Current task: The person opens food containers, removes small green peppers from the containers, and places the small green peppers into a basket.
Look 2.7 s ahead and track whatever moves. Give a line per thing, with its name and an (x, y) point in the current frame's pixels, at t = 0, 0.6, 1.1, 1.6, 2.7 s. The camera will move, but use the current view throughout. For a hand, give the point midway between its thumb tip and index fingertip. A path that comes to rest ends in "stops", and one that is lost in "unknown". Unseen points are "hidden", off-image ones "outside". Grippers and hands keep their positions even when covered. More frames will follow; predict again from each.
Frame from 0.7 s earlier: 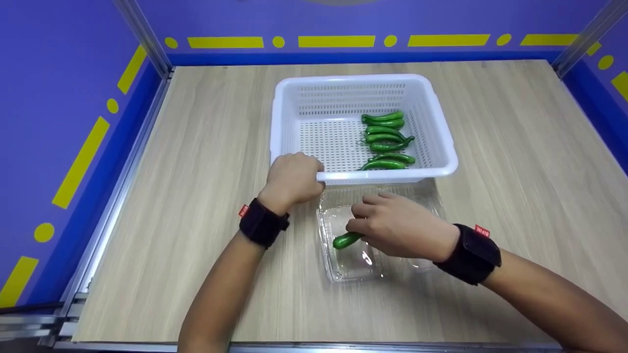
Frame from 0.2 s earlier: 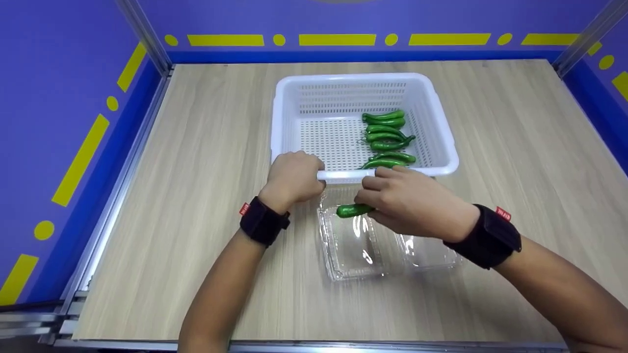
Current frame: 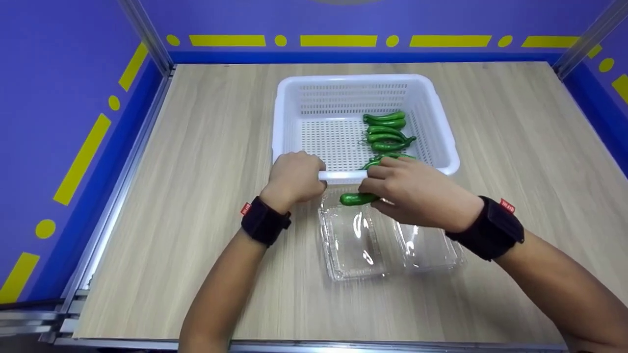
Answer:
small green pepper: (360, 198) (370, 162) (377, 144) (381, 147) (384, 153)
right hand: (372, 202) (383, 171) (390, 150) (395, 151) (403, 155)

